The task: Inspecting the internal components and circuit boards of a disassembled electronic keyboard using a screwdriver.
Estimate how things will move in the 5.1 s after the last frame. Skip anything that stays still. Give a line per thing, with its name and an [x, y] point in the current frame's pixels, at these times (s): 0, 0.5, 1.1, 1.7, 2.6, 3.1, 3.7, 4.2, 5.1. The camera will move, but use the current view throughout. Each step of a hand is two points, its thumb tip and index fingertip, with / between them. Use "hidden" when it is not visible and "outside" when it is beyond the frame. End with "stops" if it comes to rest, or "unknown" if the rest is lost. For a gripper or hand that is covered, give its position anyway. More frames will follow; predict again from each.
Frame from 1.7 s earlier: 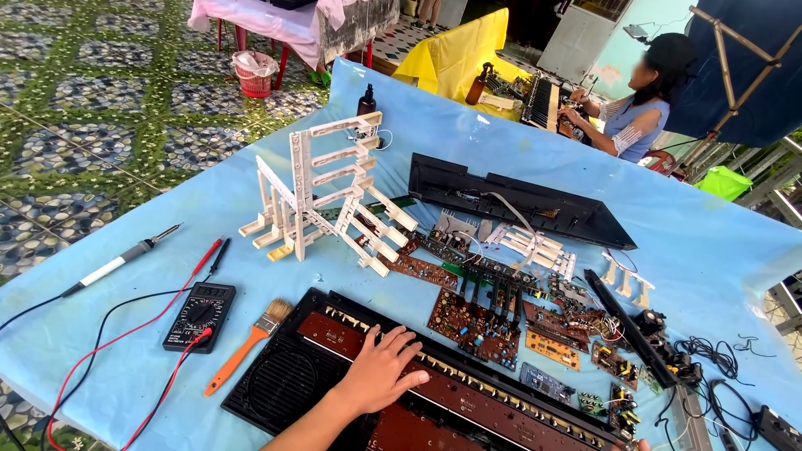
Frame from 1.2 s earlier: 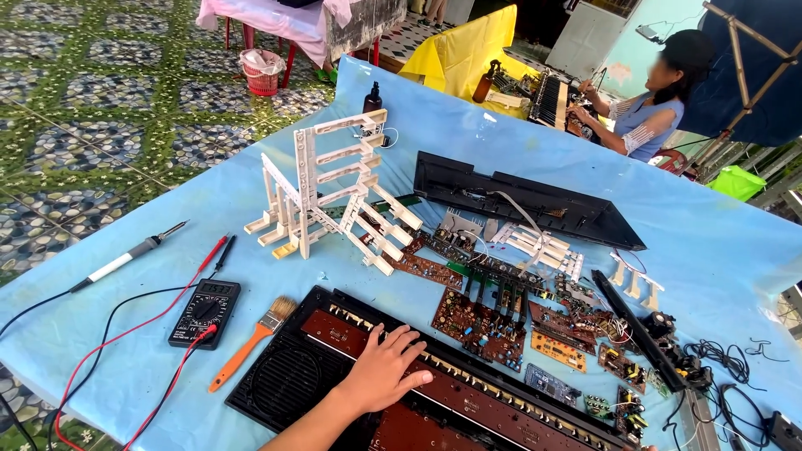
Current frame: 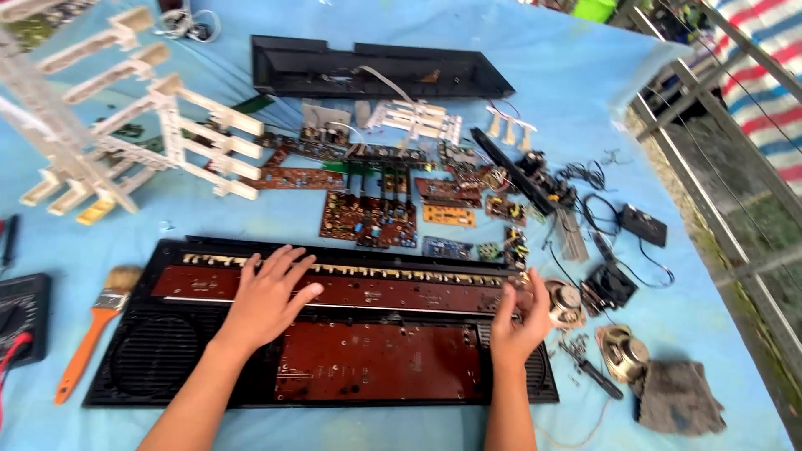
clear-handled tester screwdriver with brass cap: [515, 281] [525, 285] [521, 286] [512, 280] [508, 280] [508, 278] [503, 282] [499, 286] [447, 275]
left hand: [319, 288]/[313, 262] [320, 290]/[316, 263] [322, 289]/[316, 262] [319, 292]/[312, 262] [320, 290]/[313, 259] [319, 289]/[312, 259] [320, 289]/[312, 260] [317, 284]/[307, 235] [312, 287]/[300, 250]
right hand: [513, 288]/[534, 273] [520, 289]/[539, 275] [518, 290]/[536, 274] [512, 289]/[520, 267] [500, 289]/[505, 290] [496, 285]/[506, 287] [493, 287]/[501, 284] [494, 289]/[502, 282] [455, 281]/[431, 203]

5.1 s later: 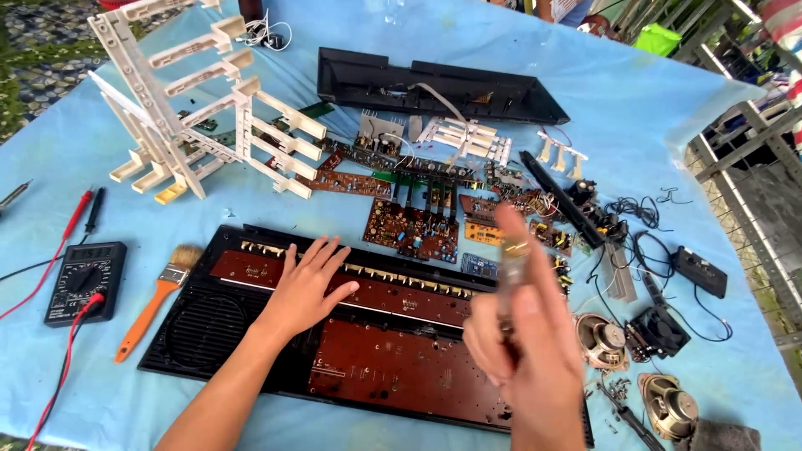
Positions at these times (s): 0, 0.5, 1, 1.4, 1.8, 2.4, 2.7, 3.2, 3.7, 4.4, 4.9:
clear-handled tester screwdriver with brass cap: [510, 286] [550, 277] [487, 304] [487, 308] [493, 307] [526, 309] [528, 310] [523, 314] [485, 310] [487, 298] [460, 272]
right hand: [520, 292]/[500, 216] [543, 300]/[520, 304] [483, 313]/[487, 297] [483, 316]/[487, 306] [487, 315]/[494, 300] [511, 318]/[547, 301] [514, 322]/[551, 306] [507, 320]/[543, 309] [480, 313]/[504, 314] [481, 301]/[503, 295] [461, 263]/[475, 247]

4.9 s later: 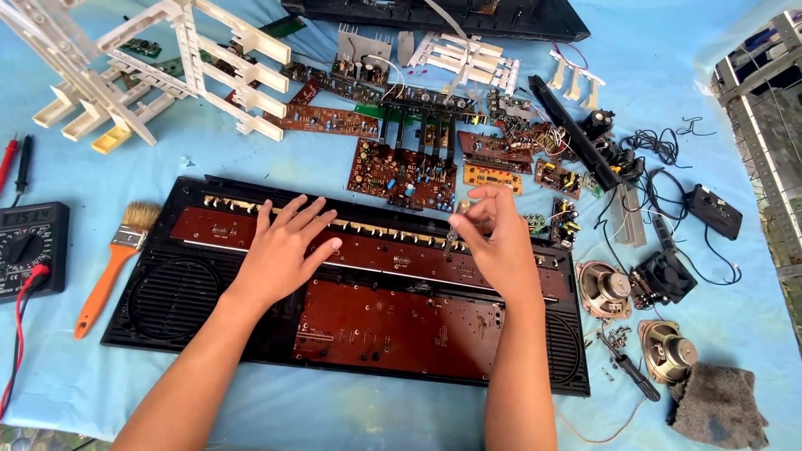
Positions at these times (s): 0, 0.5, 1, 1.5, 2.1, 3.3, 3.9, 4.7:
clear-handled tester screwdriver with brass cap: [455, 228] [469, 225] [422, 225] [416, 227] [395, 235] [383, 241] [380, 246] [388, 246]
right hand: [457, 218]/[473, 199] [461, 226]/[474, 229] [428, 219]/[427, 204] [413, 220]/[424, 218] [393, 232]/[408, 230] [380, 237]/[381, 227] [379, 245]/[374, 237] [381, 246]/[397, 243]

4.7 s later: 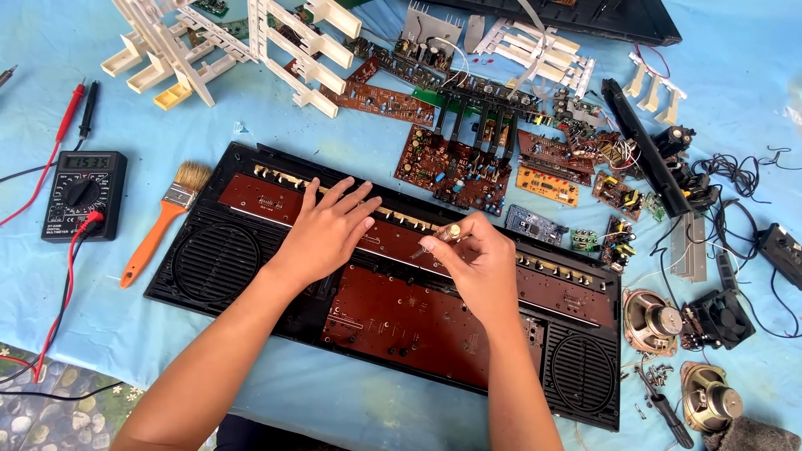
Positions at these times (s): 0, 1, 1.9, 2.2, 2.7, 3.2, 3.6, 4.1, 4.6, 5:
right hand: [427, 241]/[444, 240] [428, 239]/[417, 230] [434, 235]/[423, 218] [431, 237]/[423, 216] [432, 236]/[425, 218] [431, 234]/[424, 220] [425, 243]/[419, 229] [434, 232]/[426, 217] [440, 228]/[434, 215] [439, 236]/[433, 223]

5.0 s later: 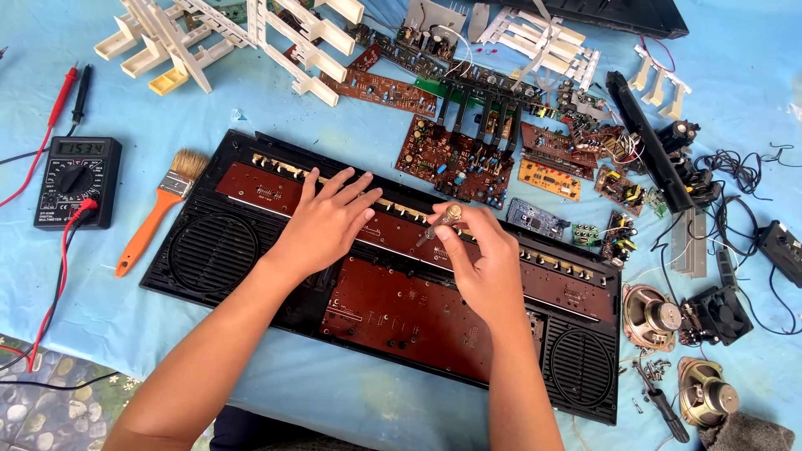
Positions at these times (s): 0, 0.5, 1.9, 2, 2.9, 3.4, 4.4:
clear-handled tester screwdriver with brass cap: [435, 228] [433, 229] [422, 275] [419, 276] [441, 239] [432, 220] [399, 290]
right hand: [440, 228]/[435, 215] [435, 230]/[432, 217] [417, 276]/[410, 274] [414, 278]/[408, 276] [432, 248]/[429, 236] [422, 224]/[418, 218] [392, 282]/[387, 281]

